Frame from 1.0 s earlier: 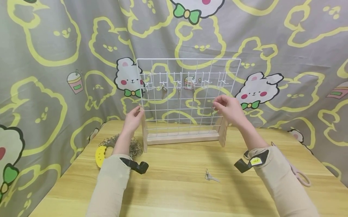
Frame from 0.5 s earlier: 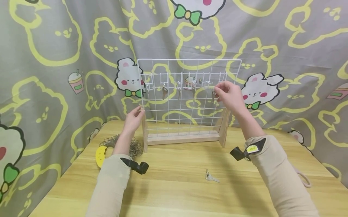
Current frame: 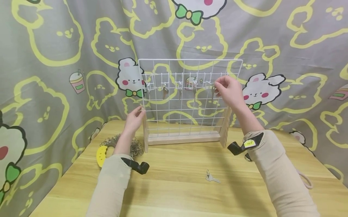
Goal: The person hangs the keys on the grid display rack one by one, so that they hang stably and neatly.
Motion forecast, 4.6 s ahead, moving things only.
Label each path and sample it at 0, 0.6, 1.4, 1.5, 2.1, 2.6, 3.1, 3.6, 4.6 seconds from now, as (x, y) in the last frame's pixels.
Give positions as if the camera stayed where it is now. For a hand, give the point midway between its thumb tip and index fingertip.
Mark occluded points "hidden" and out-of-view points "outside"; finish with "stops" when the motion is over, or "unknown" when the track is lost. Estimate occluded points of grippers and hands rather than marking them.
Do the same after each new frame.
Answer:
silver key on a ring: (212, 178) (212, 178) (212, 178) (212, 178) (212, 178) (212, 178) (212, 178) (211, 178) (215, 166)
right hand: (216, 83) (215, 84) (215, 100) (215, 105) (217, 136) (213, 159) (208, 172) (209, 173) (218, 160)

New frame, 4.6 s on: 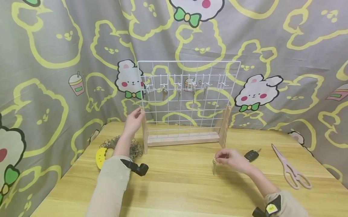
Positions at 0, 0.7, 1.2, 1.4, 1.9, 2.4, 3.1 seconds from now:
silver key on a ring: (214, 167) (226, 134) (230, 111) (231, 103) (231, 95) (229, 93) (228, 106)
right hand: (217, 161) (229, 128) (233, 103) (233, 96) (233, 86) (230, 86) (230, 97)

